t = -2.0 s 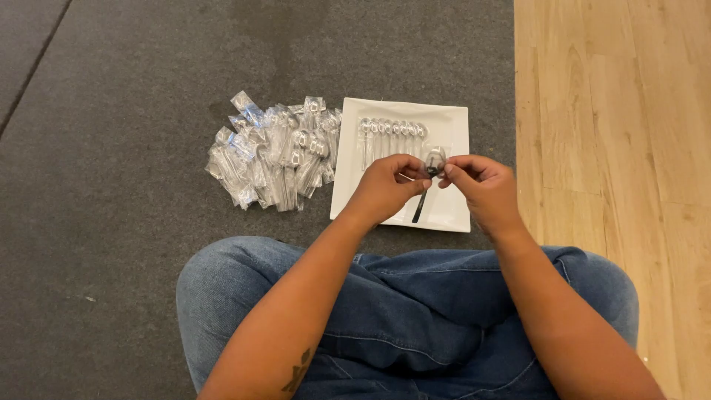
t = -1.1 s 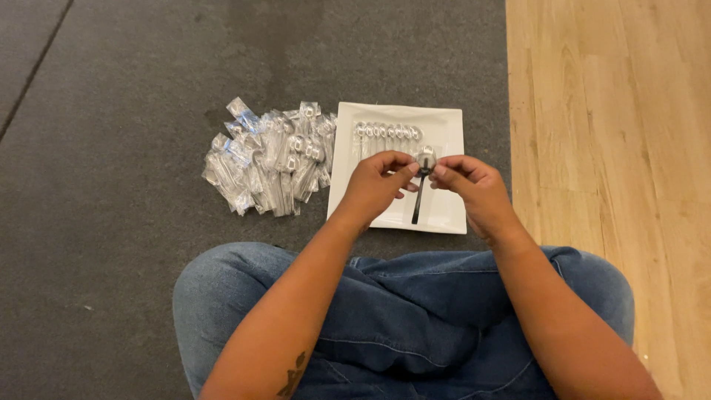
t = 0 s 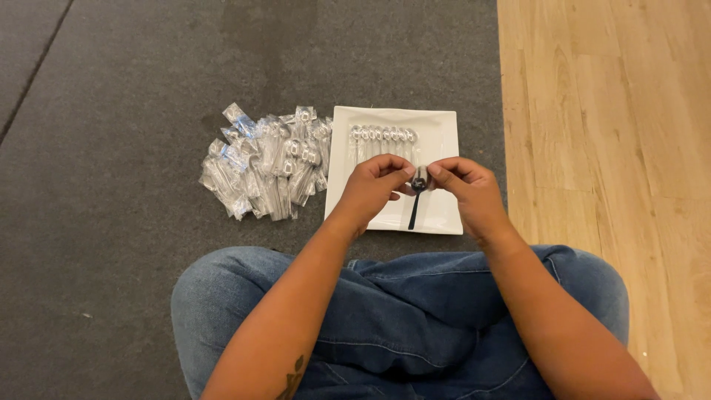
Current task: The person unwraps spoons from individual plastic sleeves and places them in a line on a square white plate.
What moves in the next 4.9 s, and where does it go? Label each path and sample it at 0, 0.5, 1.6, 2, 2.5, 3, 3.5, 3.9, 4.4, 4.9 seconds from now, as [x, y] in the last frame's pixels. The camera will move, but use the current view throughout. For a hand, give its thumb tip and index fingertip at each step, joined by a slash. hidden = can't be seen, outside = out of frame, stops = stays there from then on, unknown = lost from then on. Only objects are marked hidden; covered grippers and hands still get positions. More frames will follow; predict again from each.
metal spoon in clear plastic sleeve: [417, 197] [413, 200] [409, 184] stops
left hand: [412, 171]/[413, 170] [407, 165]/[408, 164] [407, 170]/[400, 159] [408, 170]/[401, 159] [411, 173]/[404, 161] stops
right hand: [430, 166]/[431, 166] [432, 165]/[427, 166] [422, 180]/[433, 162] [419, 180]/[430, 168] [419, 176]/[428, 167] stops

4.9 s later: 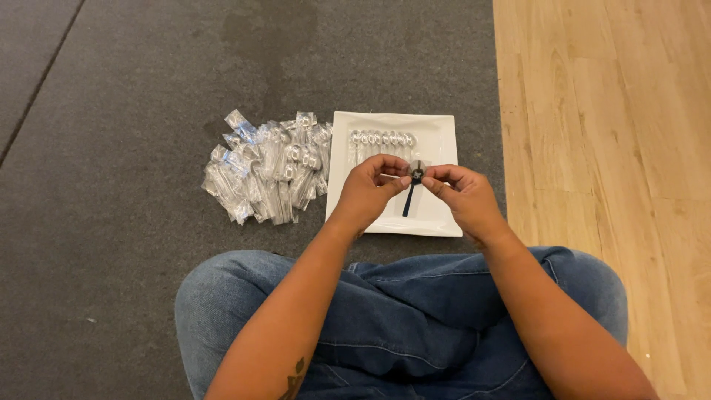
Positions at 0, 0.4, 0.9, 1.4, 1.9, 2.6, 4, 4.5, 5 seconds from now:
right hand: [423, 179]/[424, 171] [419, 183]/[425, 174] [420, 184]/[425, 171] [427, 174]/[431, 172] [428, 174]/[432, 169] [427, 175]/[426, 170] [431, 173]/[429, 171] [429, 172]/[440, 160] [432, 170]/[430, 162]

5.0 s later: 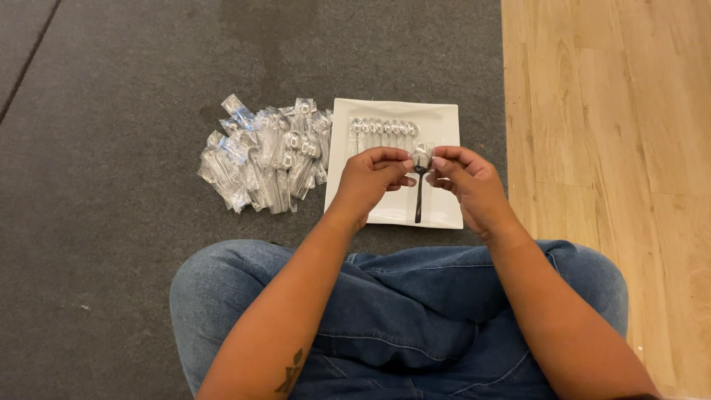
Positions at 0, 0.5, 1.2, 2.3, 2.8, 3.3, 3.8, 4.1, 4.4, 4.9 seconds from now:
metal spoon in clear plastic sleeve: [420, 183] [418, 186] [419, 187] [401, 174] [393, 169] [395, 169] [399, 164] [405, 155] [405, 157] [398, 154]
left hand: [411, 165]/[409, 158] [410, 167]/[410, 162] [413, 168]/[411, 161] [403, 154]/[397, 152] [398, 154]/[393, 150] [398, 152]/[394, 147] [406, 149]/[394, 141] [410, 165]/[403, 157] [411, 167]/[404, 158] [404, 164]/[395, 154]
right hand: [437, 160]/[435, 151] [431, 168]/[431, 163] [433, 166]/[431, 163] [400, 205]/[400, 191] [397, 214]/[396, 202] [399, 212]/[398, 201] [400, 208]/[400, 195] [404, 201]/[405, 188] [403, 202]/[404, 190] [403, 194]/[404, 186]

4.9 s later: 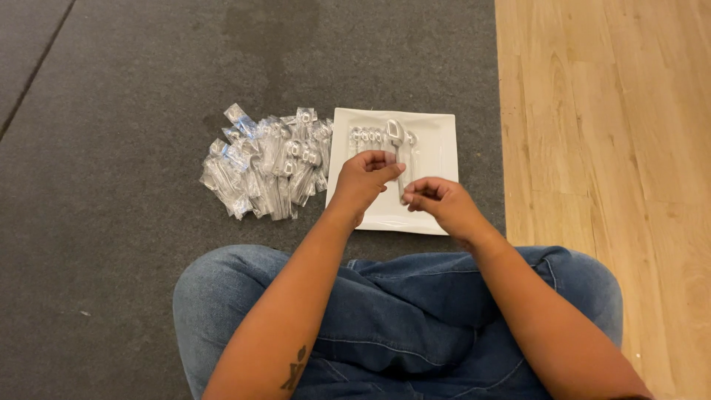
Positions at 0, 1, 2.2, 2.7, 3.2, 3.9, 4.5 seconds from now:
metal spoon in clear plastic sleeve: [398, 160] [434, 157] [425, 160] stops
left hand: [403, 169]/[395, 159] [357, 151]/[350, 138] [358, 157]/[353, 141] [360, 158]/[355, 142] stops
right hand: [402, 199]/[403, 191] [438, 179]/[439, 177] [430, 182]/[430, 178] [430, 186]/[430, 181] stops

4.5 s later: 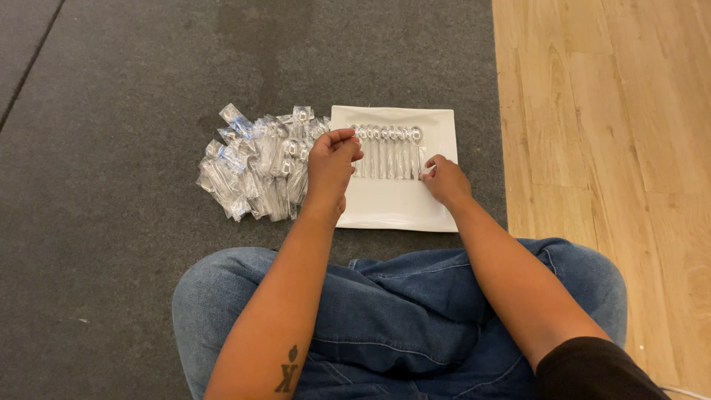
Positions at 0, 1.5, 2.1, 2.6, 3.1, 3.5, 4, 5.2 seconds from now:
left hand: [357, 147]/[353, 134] [358, 147]/[354, 134] [359, 146]/[355, 134] [359, 148]/[355, 135] [359, 147]/[355, 134] [289, 109]/[286, 99] [259, 141]/[263, 142] [262, 164]/[260, 161]
right hand: [423, 180]/[428, 170] [419, 178]/[422, 161] [420, 179]/[422, 162] [421, 179]/[424, 161] [424, 174]/[431, 159] [433, 165]/[436, 154] stops

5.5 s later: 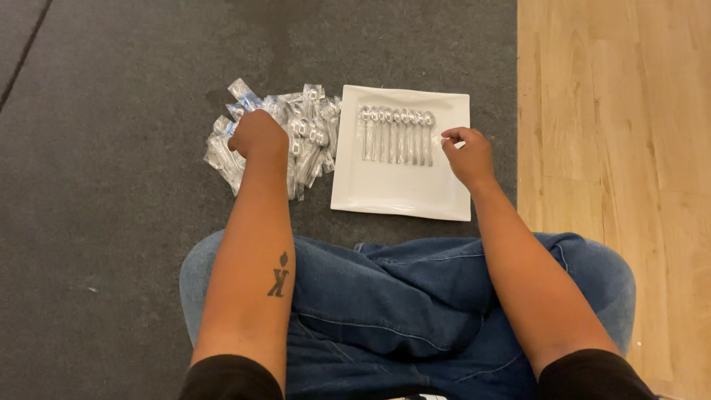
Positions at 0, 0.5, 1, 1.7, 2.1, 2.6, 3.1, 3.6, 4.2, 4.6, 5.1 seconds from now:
metal spoon in clear plastic sleeve: hidden [347, 88] [427, 113] [412, 120] [412, 123] [420, 139] [383, 104] [408, 124] [454, 120] [469, 109] [474, 87]
left hand: [261, 132]/[262, 132] [345, 112]/[346, 106] [424, 149]/[418, 139] [406, 110]/[398, 92] [405, 111]/[398, 92] [421, 129]/[414, 110] [370, 86]/[361, 77] [407, 108]/[399, 89] [446, 154]/[442, 144] [440, 172]/[437, 143] [437, 123]/[435, 113]
right hand: [446, 144]/[444, 136] [445, 127]/[443, 121] [438, 115]/[436, 106] [421, 142]/[420, 132] [419, 155]/[421, 147] [428, 123]/[427, 126] [407, 149]/[409, 143] [430, 125]/[428, 117] [459, 106]/[463, 104] [477, 99]/[482, 96] [494, 90]/[495, 97]

